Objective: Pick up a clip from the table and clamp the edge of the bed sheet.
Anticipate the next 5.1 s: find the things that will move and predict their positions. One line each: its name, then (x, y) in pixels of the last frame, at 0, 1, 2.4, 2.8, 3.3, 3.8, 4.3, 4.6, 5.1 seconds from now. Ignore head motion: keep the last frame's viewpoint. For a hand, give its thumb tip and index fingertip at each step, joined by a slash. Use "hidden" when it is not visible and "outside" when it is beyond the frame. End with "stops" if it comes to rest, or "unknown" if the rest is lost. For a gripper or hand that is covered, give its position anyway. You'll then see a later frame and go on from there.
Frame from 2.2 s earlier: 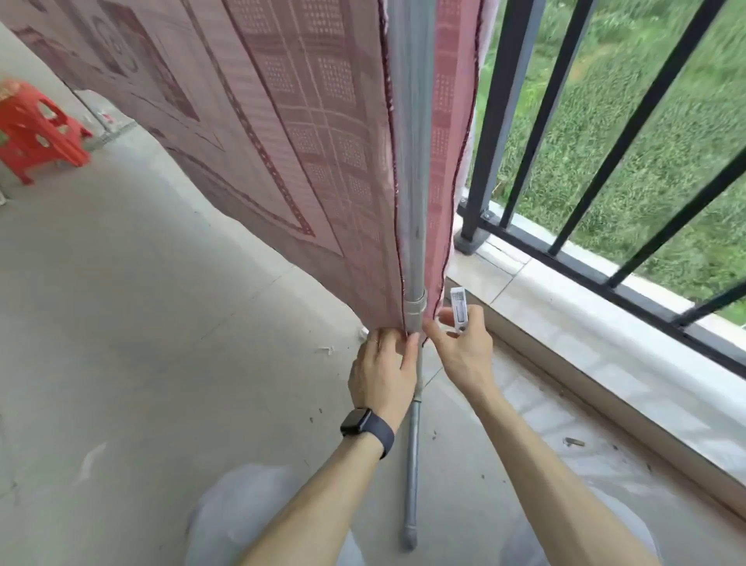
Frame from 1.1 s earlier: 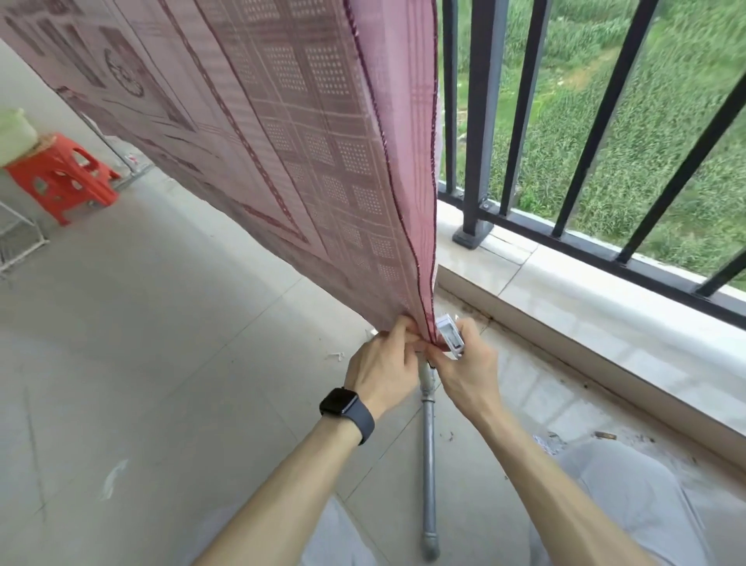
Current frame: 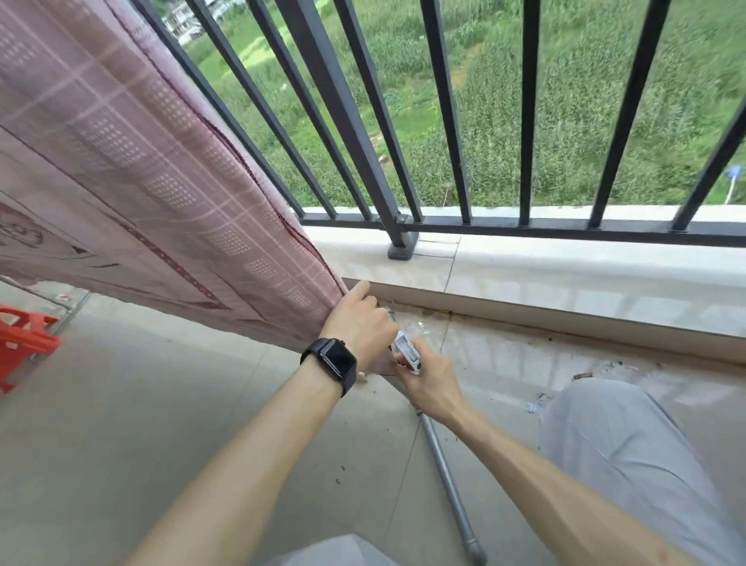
pink patterned bed sheet: (140, 187) (130, 187) (230, 163) stops
left hand: (382, 331)/(374, 335) (392, 350)/(381, 338) unknown
right hand: (390, 365)/(405, 362) (394, 359)/(397, 332) unknown

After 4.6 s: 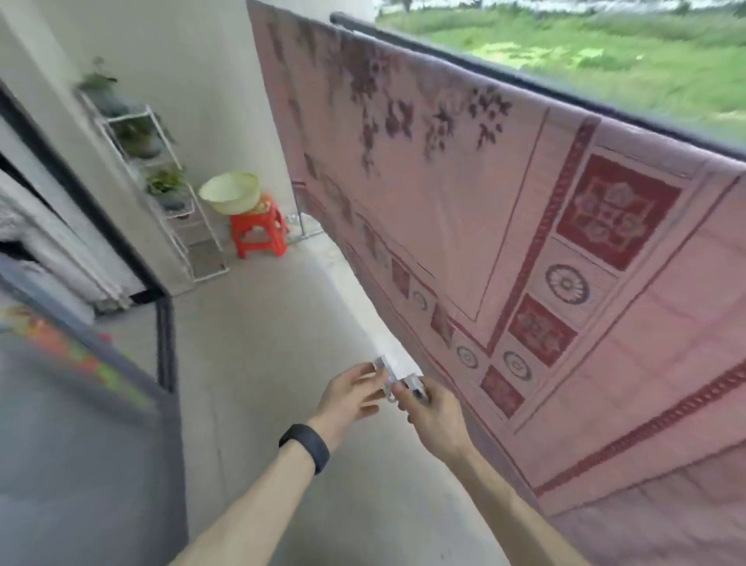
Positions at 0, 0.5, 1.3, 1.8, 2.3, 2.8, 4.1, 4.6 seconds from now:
pink patterned bed sheet: (525, 257) (525, 257) (525, 257) (525, 257) (525, 257) (294, 63) (274, 46) (277, 52)
gray plastic clip: (386, 377) (282, 219) (173, 87) (198, 41) (235, 13) (244, 4) outside outside
gray plastic clip: (415, 387) (324, 222) (226, 84) (237, 41) outside outside outside outside
left hand: (393, 373)/(390, 374) (286, 214)/(286, 213) (172, 87)/(174, 88) (196, 40)/(204, 46) (243, 15)/(245, 18) (255, 13)/(247, 10) outside outside
right hand: (393, 382)/(401, 404) (311, 224)/(314, 228) (217, 84)/(219, 76) (231, 43)/(231, 37) outside outside outside outside

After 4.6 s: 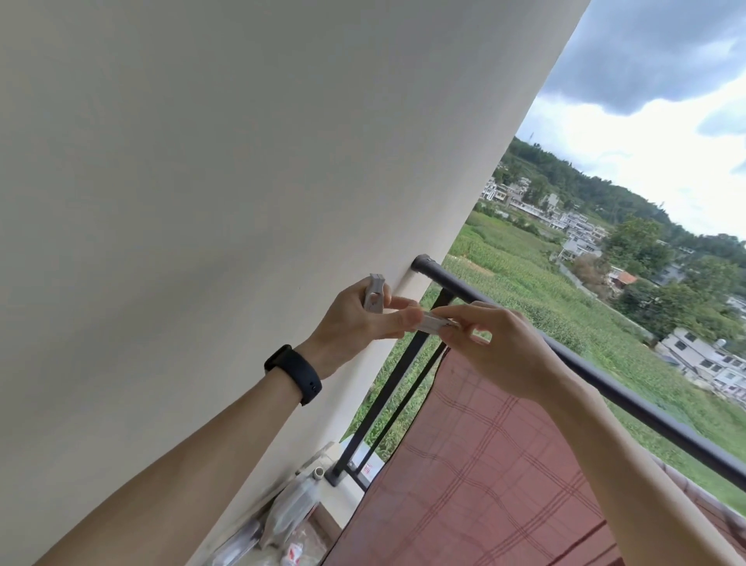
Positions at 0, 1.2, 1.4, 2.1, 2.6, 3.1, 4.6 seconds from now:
pink patterned bed sheet: (490, 473) (481, 478) (476, 500) (476, 500) (476, 500) (476, 500) (449, 538)
gray plastic clip: (374, 294) (408, 314) (367, 346) outside outside (328, 497) (317, 537)
gray plastic clip: (435, 323) (441, 346) (435, 344) (435, 344) (435, 344) (435, 344) hidden
left hand: (419, 313)/(391, 304) (431, 342)/(401, 324) (404, 366)/(371, 361) outside outside (341, 516)/(349, 483) (323, 532)/(322, 535)
right hand: (442, 326)/(428, 309) (448, 340)/(447, 329) (472, 361)/(475, 342) outside outside (367, 522)/(372, 520) (346, 518)/(341, 496)

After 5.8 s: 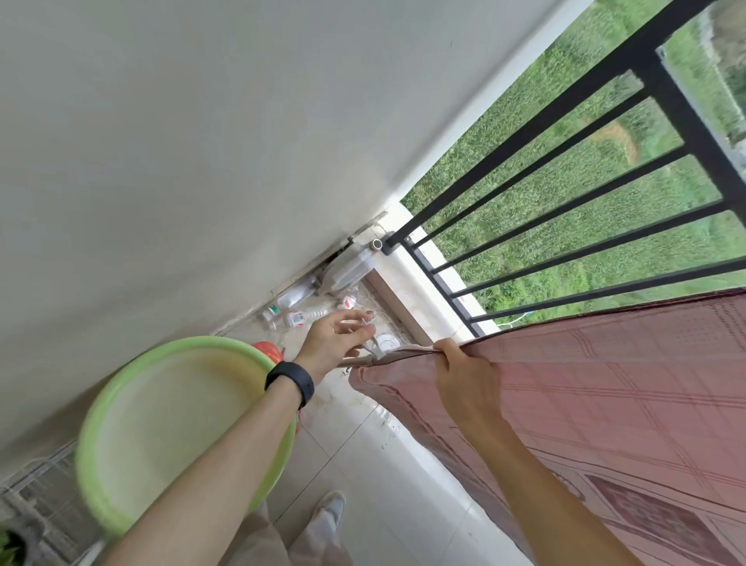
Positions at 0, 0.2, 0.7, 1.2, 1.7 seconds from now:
gray plastic clip: (361, 335) (363, 335) (390, 350) (386, 344) (410, 349)
left hand: (375, 329)/(371, 321) (371, 326)/(364, 324) (394, 352)/(397, 345) (391, 355)/(384, 333) (408, 348)/(405, 336)

